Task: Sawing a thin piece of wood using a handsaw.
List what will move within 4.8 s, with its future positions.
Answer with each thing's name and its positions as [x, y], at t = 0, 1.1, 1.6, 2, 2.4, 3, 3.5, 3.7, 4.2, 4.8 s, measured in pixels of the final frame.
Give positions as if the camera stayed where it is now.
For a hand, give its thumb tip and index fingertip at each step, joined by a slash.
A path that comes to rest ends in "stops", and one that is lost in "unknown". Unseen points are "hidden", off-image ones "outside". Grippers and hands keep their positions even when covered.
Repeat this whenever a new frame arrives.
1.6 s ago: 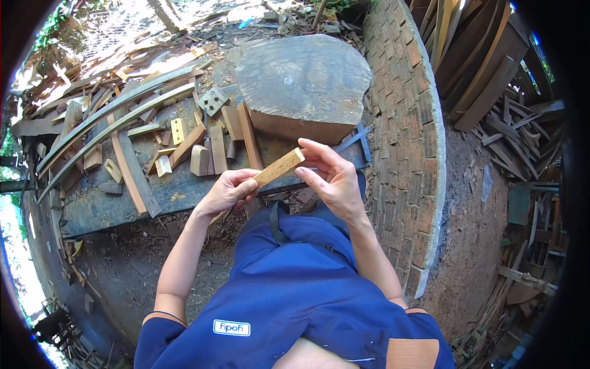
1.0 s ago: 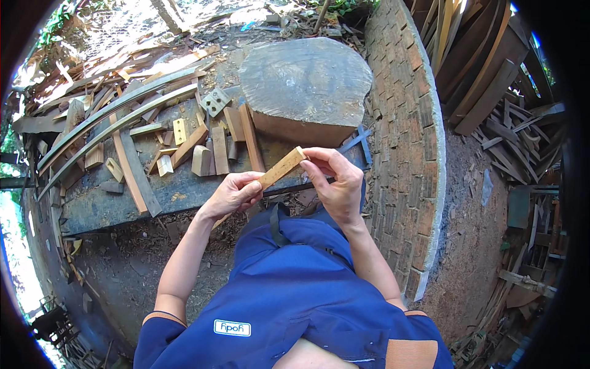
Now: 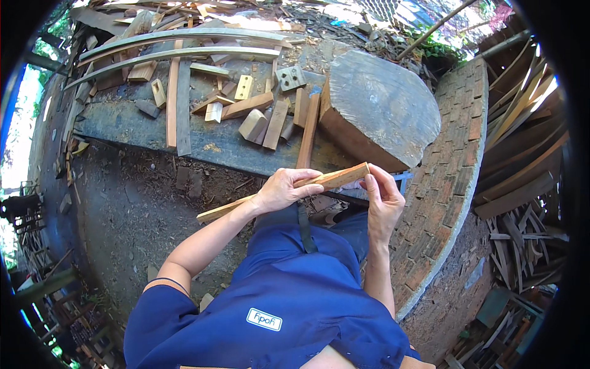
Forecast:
long thin wooden strip: [281, 192] [276, 188] [289, 180] [298, 175] [315, 174] [319, 167] [311, 166] [300, 169] [362, 130] [373, 127]
short wooden piece: [341, 176] [345, 178] [351, 173] [347, 171] [348, 170] [351, 162] [335, 162] [325, 166] [414, 154] [406, 149]
thin handsaw blade with wrapped handle: [395, 178] [395, 178] [395, 178] [395, 178] [395, 178] [395, 178] [377, 180] [374, 175] [390, 209] [427, 145]
left hand: [319, 190]/[322, 178] [327, 191]/[324, 173] [328, 183]/[329, 169] [323, 174]/[329, 170] [320, 171]/[328, 175] [328, 164]/[331, 170] [317, 167]/[318, 167] [308, 171]/[309, 170] [406, 150]/[401, 144] [403, 142]/[394, 138]
right hand: [367, 178]/[369, 167] [371, 180]/[368, 169] [377, 176]/[375, 165] [367, 174]/[373, 160] [373, 178]/[379, 163] [377, 182]/[375, 181] [345, 180]/[354, 191] [346, 184]/[353, 190] [387, 211]/[380, 211] [419, 152]/[411, 154]

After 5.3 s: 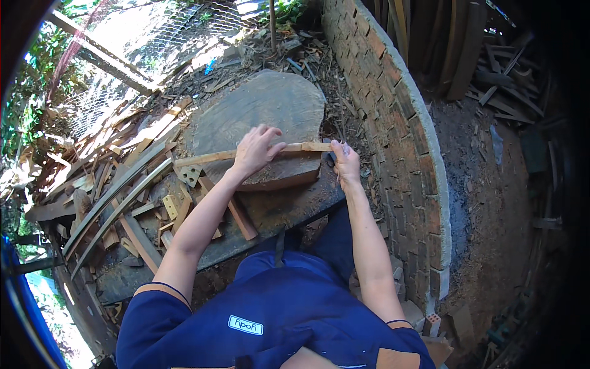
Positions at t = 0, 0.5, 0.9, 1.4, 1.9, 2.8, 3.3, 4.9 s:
long thin wooden strip: [254, 152] [265, 147] [305, 96] [345, 145] [350, 140] [365, 150] [360, 147] [371, 147]
short wooden piece: [316, 147] [320, 175] [311, 175] [283, 161] [293, 151] [302, 147] [301, 142] [316, 148]
thin handsaw blade with wrapped handle: [342, 125] [354, 163] [374, 160] [340, 170] [300, 114] [323, 112] [331, 116] [343, 132]
left hand: [284, 140]/[278, 130] [322, 173]/[325, 172] [311, 180]/[314, 176] [291, 164]/[293, 163] [292, 155]/[296, 149] [289, 156]/[296, 145] [290, 150]/[297, 137] [303, 155]/[311, 147]
right hand: [332, 142]/[332, 150] [335, 176]/[330, 178] [354, 188]/[344, 191] [345, 184]/[339, 183] [307, 153]/[312, 145] [330, 155]/[335, 142] [332, 151]/[337, 139] [345, 155]/[350, 145]

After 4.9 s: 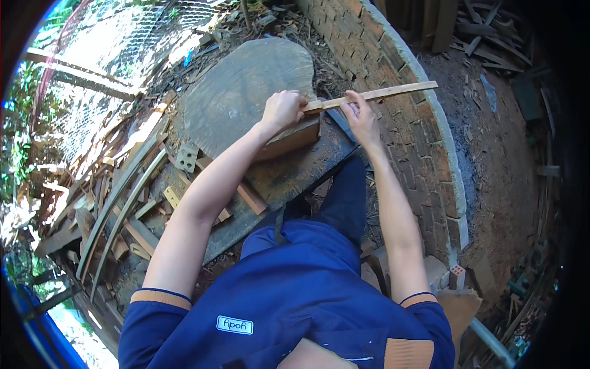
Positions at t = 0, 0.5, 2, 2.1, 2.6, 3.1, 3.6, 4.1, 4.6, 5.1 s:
long thin wooden strip: [367, 95] [366, 94] [361, 92] [366, 93] [356, 93] stops
short wooden piece: [311, 106] [308, 107] [306, 109] [312, 108] [297, 111] [301, 109] [298, 109] [292, 109] [302, 110] [306, 108]
thin handsaw blade with wrapped handle: [336, 85] [323, 96] [359, 75] [364, 76] [336, 68] [334, 65] [322, 67] [324, 67] [330, 63] [330, 66]
left hand: [298, 114]/[305, 105] [297, 116]/[300, 104] [304, 118]/[303, 106] [310, 116]/[306, 104] [280, 123]/[283, 103] [287, 124]/[283, 111] [280, 122]/[279, 112] [277, 122]/[274, 110] [279, 122]/[284, 114] [295, 120]/[296, 116]
right hand: [342, 107]/[345, 96] [327, 131]/[329, 131] [336, 98]/[333, 109] [340, 99]/[338, 110] [315, 101]/[328, 105] [316, 99]/[326, 104] [324, 95]/[325, 108] [309, 98]/[314, 110] [319, 99]/[328, 110] [323, 96]/[331, 104]

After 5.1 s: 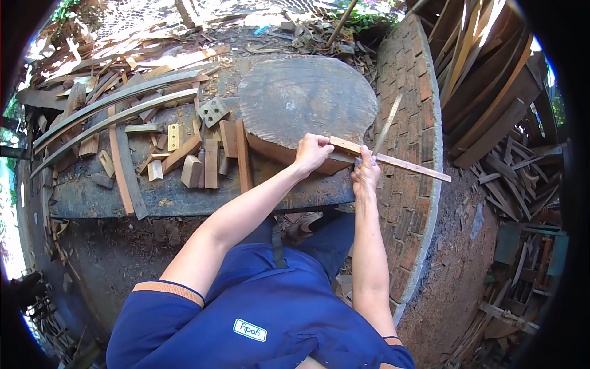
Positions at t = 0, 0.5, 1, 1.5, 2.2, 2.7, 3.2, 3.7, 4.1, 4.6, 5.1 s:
short wooden piece: [346, 145] [346, 144] [336, 141] [346, 148] [348, 148] [346, 148] [347, 147] [349, 150] [359, 145] stops
thin handsaw blade with wrapped handle: [386, 127] [386, 127] [380, 122] [379, 124] [384, 126] [384, 130] [385, 146] [352, 121] [360, 115] [362, 119] [367, 129]
left hand: [332, 148]/[334, 145] [333, 146]/[333, 142] [315, 112]/[321, 108] [355, 118]/[356, 115] [353, 130]/[351, 130] [343, 154]/[349, 144] [344, 153]/[351, 143] [345, 154]/[353, 145] [353, 144]/[354, 141] [356, 146]/[360, 142] [354, 150]/[358, 145]
right hand: [364, 145]/[365, 156] [365, 146]/[362, 159] [357, 142]/[350, 157] [355, 145]/[349, 158] [355, 145]/[351, 157] [357, 147]/[351, 156] [366, 165]/[362, 168] [360, 156]/[363, 161] [369, 153]/[372, 159] stops

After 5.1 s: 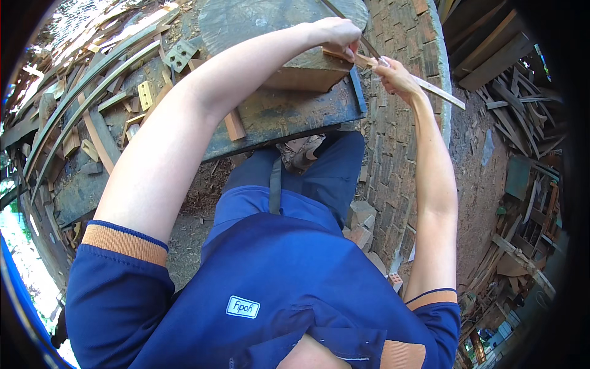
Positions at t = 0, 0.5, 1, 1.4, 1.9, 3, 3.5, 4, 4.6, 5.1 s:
long thin wooden strip: [404, 76] [406, 78] [402, 70] [406, 72] [404, 72] [402, 70] [404, 70] [406, 73] [396, 83] [391, 73]
short wooden piece: [355, 56] [356, 54] [352, 50] [355, 52] [353, 52] [355, 53] [354, 52] [357, 55] [319, 31] hidden
thin handsaw blade with wrapped handle: [361, 37] [360, 42] [358, 40] [362, 42] [351, 35] [360, 35] [360, 35] [362, 37] [360, 33] [342, 23]
left hand: [350, 60]/[353, 55] [354, 56]/[352, 51] [355, 53]/[342, 48] [354, 54]/[352, 49] [348, 53]/[352, 48] [358, 53]/[349, 48] [351, 52]/[347, 47] [350, 54]/[351, 49] [318, 39]/[317, 28] [290, 42]/[291, 36]
right hand: [371, 66]/[374, 69] [370, 68]/[372, 68] [368, 64]/[371, 64] [368, 64]/[373, 65] [366, 63]/[372, 64] [369, 58]/[373, 66] [369, 57]/[372, 66] [368, 59]/[372, 67] [373, 70]/[374, 76] [351, 59]/[359, 64]

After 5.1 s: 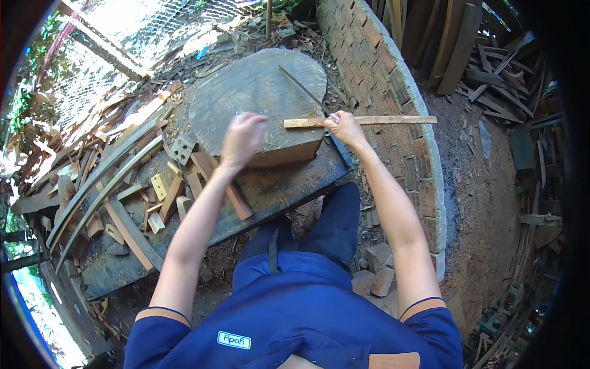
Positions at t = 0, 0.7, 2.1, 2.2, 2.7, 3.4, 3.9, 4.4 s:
long thin wooden strip: [360, 121] [373, 120] [370, 118] [367, 119] [370, 116] [368, 115] [366, 115] [368, 120]
thin handsaw blade with wrapped handle: [305, 90] [325, 105] [322, 127] [322, 136] [322, 126] [318, 114] [323, 130] [324, 135]
left hand: [265, 126]/[265, 120] [319, 118]/[314, 114] [316, 120]/[310, 118] [315, 121]/[309, 119] [319, 119]/[313, 117] [308, 99]/[305, 96] [306, 103]/[306, 99] [309, 106]/[307, 103]
right hand: [322, 122]/[331, 122] [329, 116]/[337, 113] [323, 155]/[326, 156] [324, 164]/[327, 164] [324, 156]/[326, 154] [323, 156]/[325, 155] [327, 161]/[331, 164] [325, 164]/[330, 164]

